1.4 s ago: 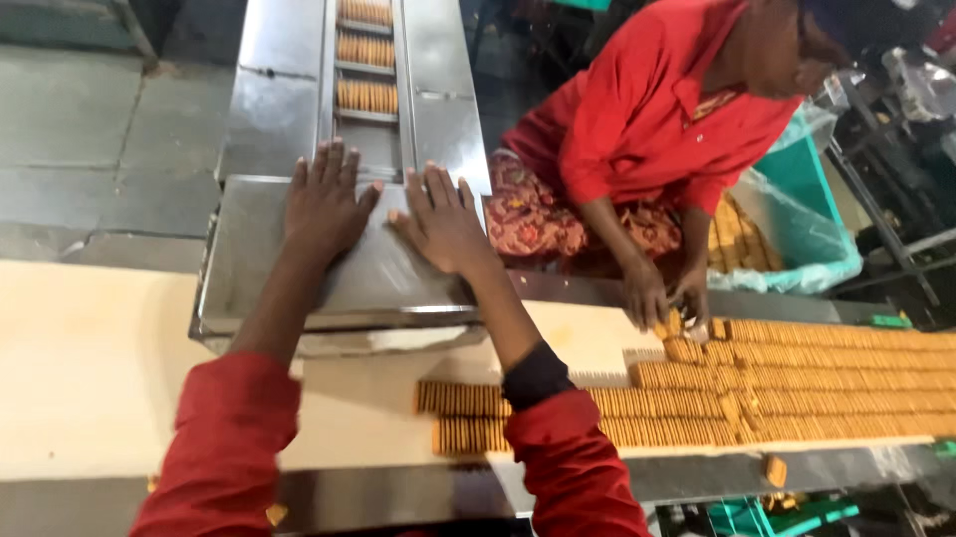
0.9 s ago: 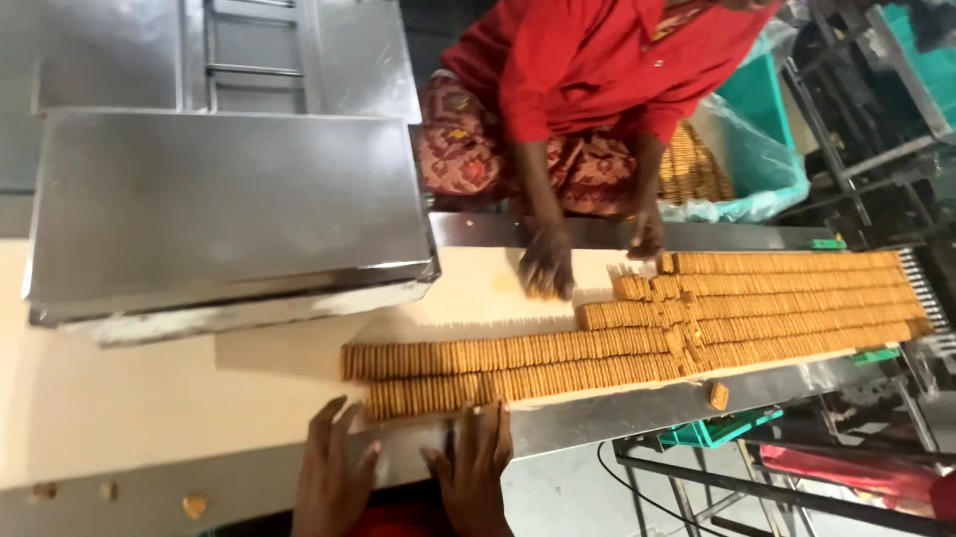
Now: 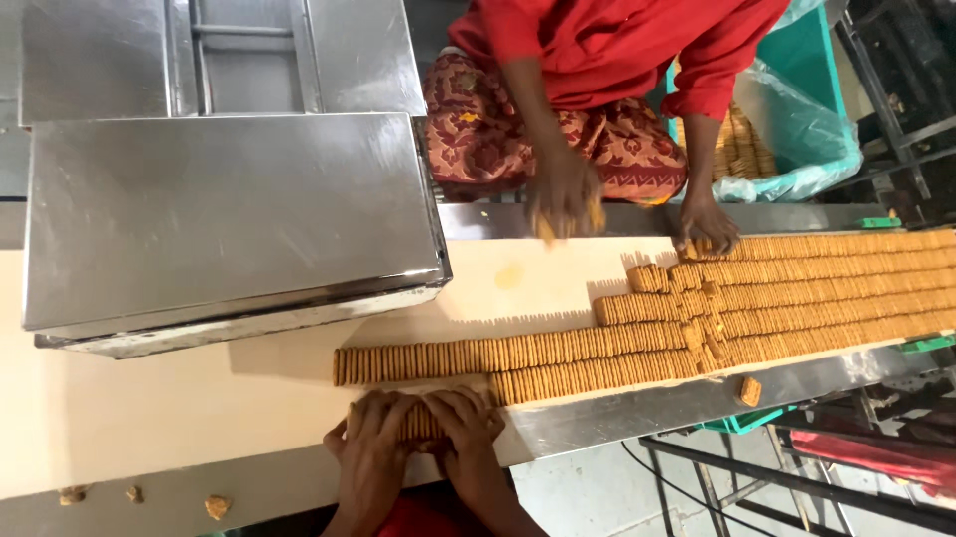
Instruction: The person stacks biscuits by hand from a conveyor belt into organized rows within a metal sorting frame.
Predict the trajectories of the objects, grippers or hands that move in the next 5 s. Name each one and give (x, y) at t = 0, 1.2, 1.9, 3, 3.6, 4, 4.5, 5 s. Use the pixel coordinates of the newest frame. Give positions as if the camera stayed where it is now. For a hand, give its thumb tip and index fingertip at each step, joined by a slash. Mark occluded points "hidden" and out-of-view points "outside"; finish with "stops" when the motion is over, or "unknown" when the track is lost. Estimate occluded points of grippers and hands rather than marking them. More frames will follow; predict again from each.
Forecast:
stack of golden biscuits: (385, 418) outside outside hidden hidden hidden hidden hidden
stack of golden biscuits: (445, 416) outside hidden hidden hidden hidden hidden hidden
stack of golden biscuits: (366, 365) (366, 365) (366, 365) (312, 329) (259, 132) (300, 75) outside hidden
stack of golden biscuits: (429, 359) (429, 359) (429, 359) (390, 323) (344, 32) (320, 18) (320, 18) hidden
left hand: (410, 449)/(409, 396) (307, 32)/outside (303, 339)/(278, 280) (343, 350)/(339, 307) (324, 159)/(290, 94) (343, 93)/(326, 56) (326, 42)/(293, 2) (360, 404)/(354, 365)
right hand: (430, 447)/(433, 398) outside (351, 389)/(391, 326) (361, 355)/(360, 311) (318, 48)/outside (369, 34)/outside (357, 75)/(375, 28) (402, 434)/(442, 388)

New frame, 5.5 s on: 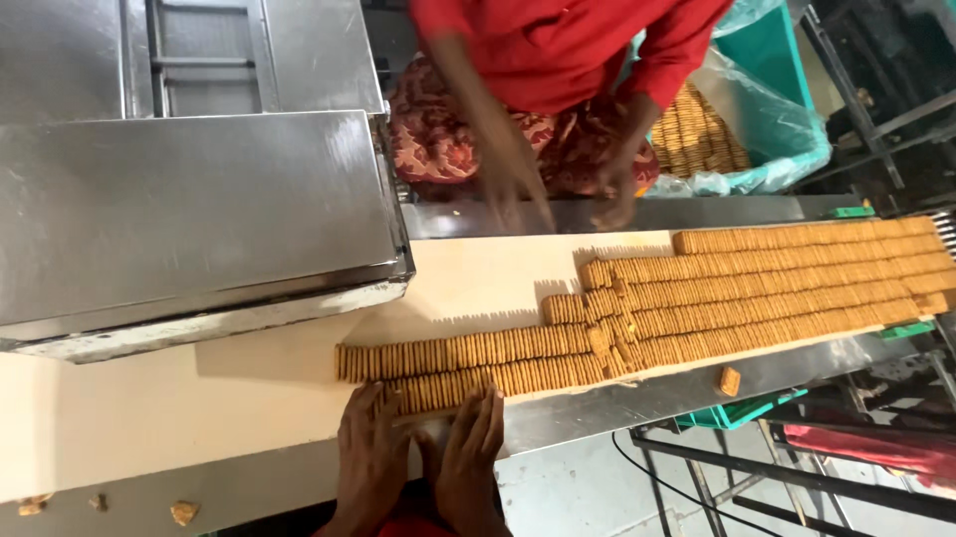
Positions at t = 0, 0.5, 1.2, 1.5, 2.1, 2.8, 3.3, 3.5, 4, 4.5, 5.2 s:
stack of golden biscuits: (400, 397) (379, 416) (130, 99) (159, 60) outside hidden hidden hidden hidden hidden hidden
stack of golden biscuits: (460, 388) (437, 408) (237, 2) (221, 2) outside hidden hidden hidden hidden hidden hidden
stack of golden biscuits: (369, 362) (369, 362) (369, 362) (369, 362) (369, 362) (369, 362) (250, 348) (262, 350) (108, 156) (213, 78) outside
stack of golden biscuits: (430, 355) (430, 355) (430, 355) (430, 355) (430, 355) (430, 355) (358, 329) (360, 331) (313, 70) (266, 36) hidden
left hand: (407, 431)/(394, 394) (413, 442)/(402, 394) (243, 122)/(182, 62) (251, 85)/(207, 48) (266, 72)/(232, 29) (313, 358)/(288, 307) (340, 362)/(328, 316) (339, 353)/(333, 314) (276, 179)/(228, 122) (293, 113)/(272, 76) (306, 176)/(275, 127)
right hand: (422, 432)/(473, 391) (430, 433)/(435, 385) (232, 47)/outside (226, 42)/outside (292, 95)/(312, 50) (356, 385)/(386, 333) (359, 357)/(374, 308) (360, 349)/(347, 309) (308, 98)/(292, 36) (348, 23)/outside (344, 265)/(356, 192)

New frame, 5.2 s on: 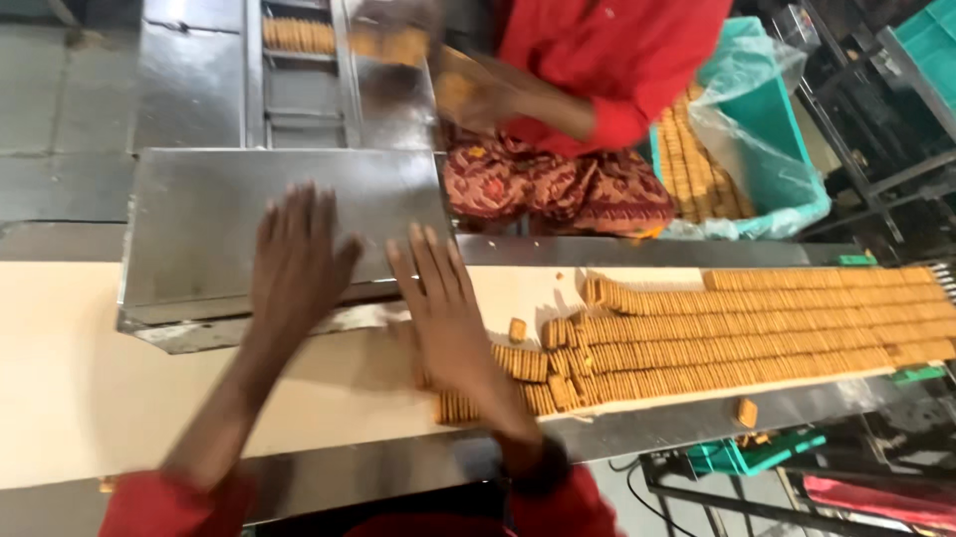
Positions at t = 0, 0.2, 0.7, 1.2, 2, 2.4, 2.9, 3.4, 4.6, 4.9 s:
stack of golden biscuits: (457, 406) (457, 406) (445, 489) (436, 508) (158, 193) (233, 189) hidden hidden hidden hidden
stack of golden biscuits: (509, 402) (509, 402) (495, 472) (486, 484) (243, 148) (266, 130) hidden hidden hidden hidden
stack of golden biscuits: (442, 380) (442, 380) (442, 380) (442, 380) (442, 380) (442, 380) (442, 380) (352, 463) (151, 291) (171, 211)
stack of golden biscuits: (518, 362) (518, 362) (518, 362) (518, 362) (518, 362) (518, 362) (518, 362) (423, 471) (246, 174) (220, 152)
left hand: (353, 239)/(327, 199) (384, 433)/(376, 407) (426, 497)/(417, 449) (426, 497)/(442, 453) (281, 215)/(263, 195) (263, 190)/(230, 157) (317, 412)/(296, 373) (347, 468)/(348, 419) (254, 295)/(214, 250) (244, 212)/(215, 189)
right hand: (386, 319)/(399, 253) (421, 486)/(453, 434) (456, 484)/(480, 442) (476, 501)/(458, 450) (260, 151)/(245, 110) (319, 203)/(337, 175) (356, 479)/(390, 420) (398, 475)/(445, 431) (242, 188)/(233, 150) (238, 169)/(223, 102)

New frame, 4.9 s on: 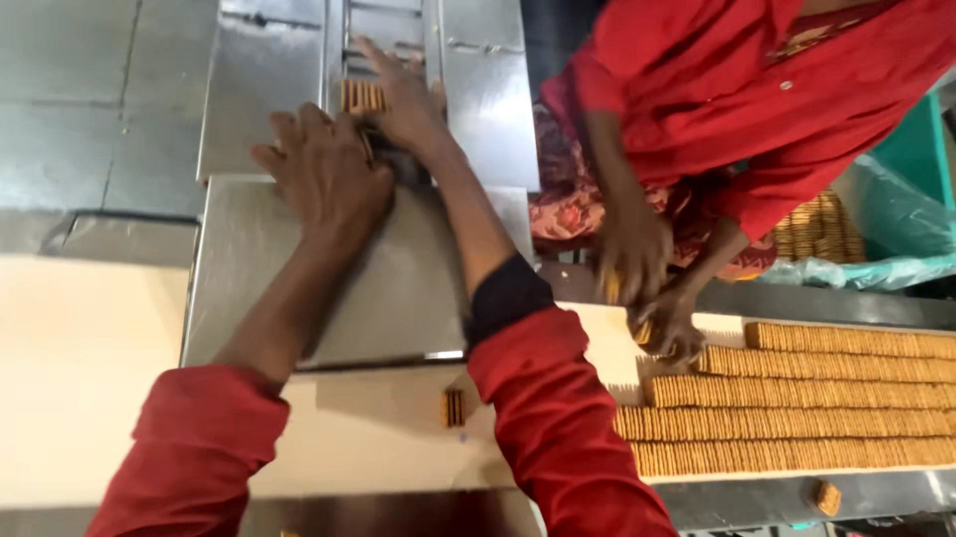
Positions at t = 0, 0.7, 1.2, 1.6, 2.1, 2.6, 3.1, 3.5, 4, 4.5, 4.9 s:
stack of golden biscuits: (338, 152) (404, 49) hidden hidden hidden hidden hidden hidden hidden hidden hidden
stack of golden biscuits: hidden hidden (492, 447) (483, 444) (481, 448) (474, 443) (466, 441) (456, 454) (458, 448) (455, 452) (458, 458)
stack of golden biscuits: hidden hidden hidden hidden hidden hidden hidden (544, 449) (524, 449) (525, 458) (516, 465)
left hand: (379, 162)/(356, 135) (397, 174)/(400, 140) (412, 399)/(412, 373) (481, 474)/(480, 414) (476, 471)/(488, 428) (480, 477)/(484, 430) (479, 473)/(486, 424) (474, 481)/(475, 434) (475, 483)/(481, 438) (467, 480)/(476, 436) (469, 488)/(475, 434)
right hand: (365, 116)/(368, 45) (404, 253)/(415, 193) (527, 492)/(546, 442) (527, 473)/(537, 442) (503, 470)/(512, 426) (493, 441)/(516, 384) (507, 468)/(506, 422) (502, 467)/(509, 425) (485, 507)/(530, 471) (509, 486)/(523, 445) (503, 489)/(509, 444)

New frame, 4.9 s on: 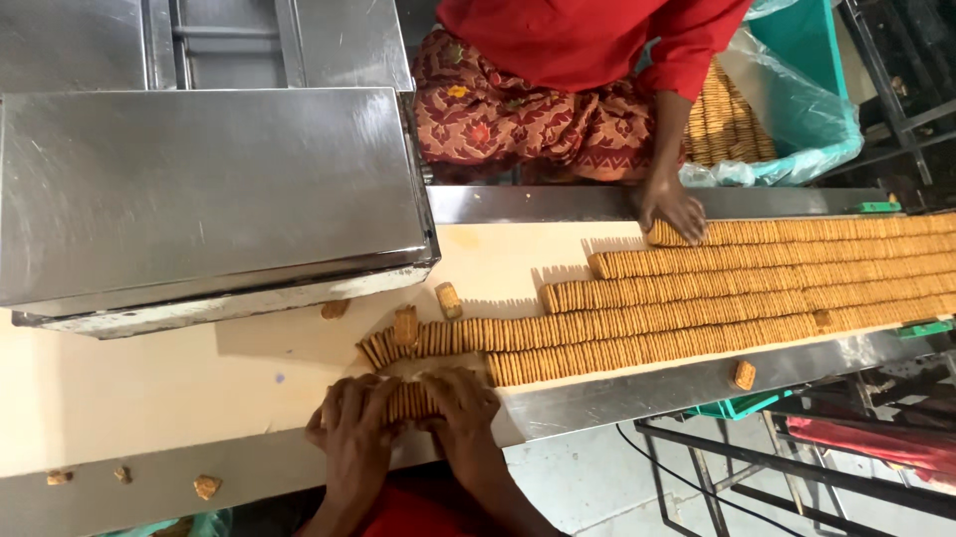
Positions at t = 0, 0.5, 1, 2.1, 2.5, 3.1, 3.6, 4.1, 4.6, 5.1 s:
stack of golden biscuits: (381, 403) (183, 321) (134, 73) hidden hidden hidden hidden hidden hidden hidden
stack of golden biscuits: (442, 397) (422, 300) outside hidden hidden hidden hidden hidden hidden hidden
stack of golden biscuits: (388, 346) (388, 346) (388, 346) (388, 346) (282, 355) (283, 369) (278, 361) (259, 366) (42, 441) (90, 126)
stack of golden biscuits: hidden hidden hidden (281, 373) (293, 403) (327, 406) (315, 403) (285, 420) (316, 426) outside
left hand: (399, 429)/(394, 375) (271, 339)/(230, 304) (227, 97)/(168, 45) (275, 373)/(240, 323) (293, 383)/(296, 331) (321, 405)/(312, 333) (310, 378)/(305, 335) (279, 379)/(280, 339) (147, 400)/(130, 371) (178, 151)/(115, 78)
right hand: (431, 423)/(429, 378) (423, 333)/(403, 276) (222, 27)/outside (341, 338)/(320, 306) (344, 356)/(323, 318) (330, 397)/(385, 354) (339, 366)/(329, 329) (305, 378)/(298, 328) (380, 353)/(360, 323) (176, 26)/outside

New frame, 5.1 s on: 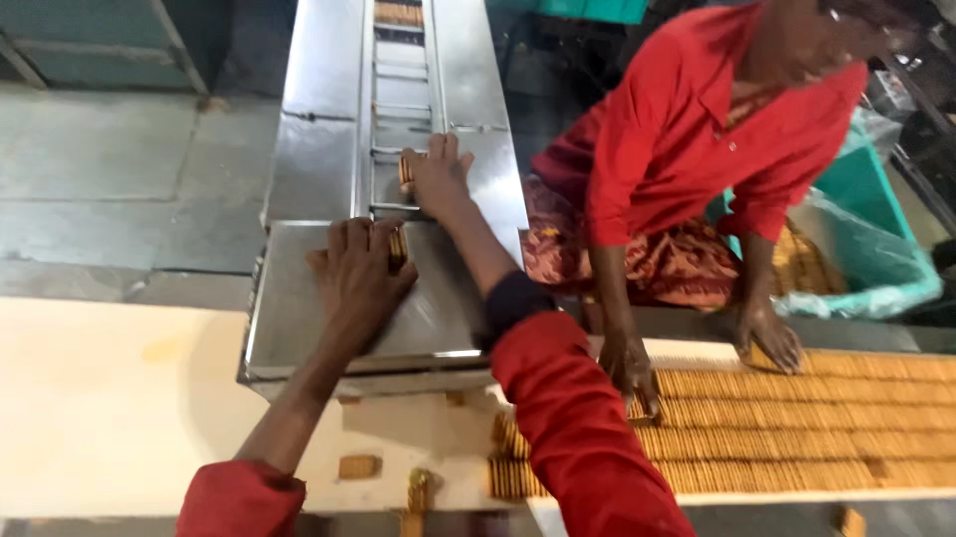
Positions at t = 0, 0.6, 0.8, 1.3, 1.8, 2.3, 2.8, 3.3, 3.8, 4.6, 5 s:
stack of golden biscuits: (373, 249) (419, 212) (425, 171) hidden hidden hidden hidden hidden hidden hidden hidden
stack of golden biscuits: (423, 170) (414, 145) (414, 145) hidden hidden hidden hidden hidden hidden hidden hidden
stack of golden biscuits: (515, 477) (515, 477) (515, 477) (515, 477) (445, 529) (445, 523) (433, 501) (385, 286) (416, 238) hidden hidden
stack of golden biscuits: hidden hidden hidden (517, 493) (511, 528) (505, 526) (519, 496) (426, 223) (417, 180) hidden hidden
left hand: (411, 269)/(393, 224) (411, 220)/(400, 201) (428, 234)/(410, 202) (399, 480)/(388, 456) outside/(419, 516) outside/(459, 512) (439, 502)/(457, 471) (426, 304)/(396, 263) (407, 238)/(404, 207) (403, 487)/(397, 431) (408, 497)/(412, 446)
right hand: (404, 192)/(405, 158) (451, 203)/(455, 196) (437, 239)/(465, 208) (495, 499)/(511, 456) outside outside/(494, 510) (501, 503)/(494, 462) (410, 235)/(407, 198) (461, 221)/(467, 205) (442, 513)/(479, 453) (446, 508)/(486, 459)

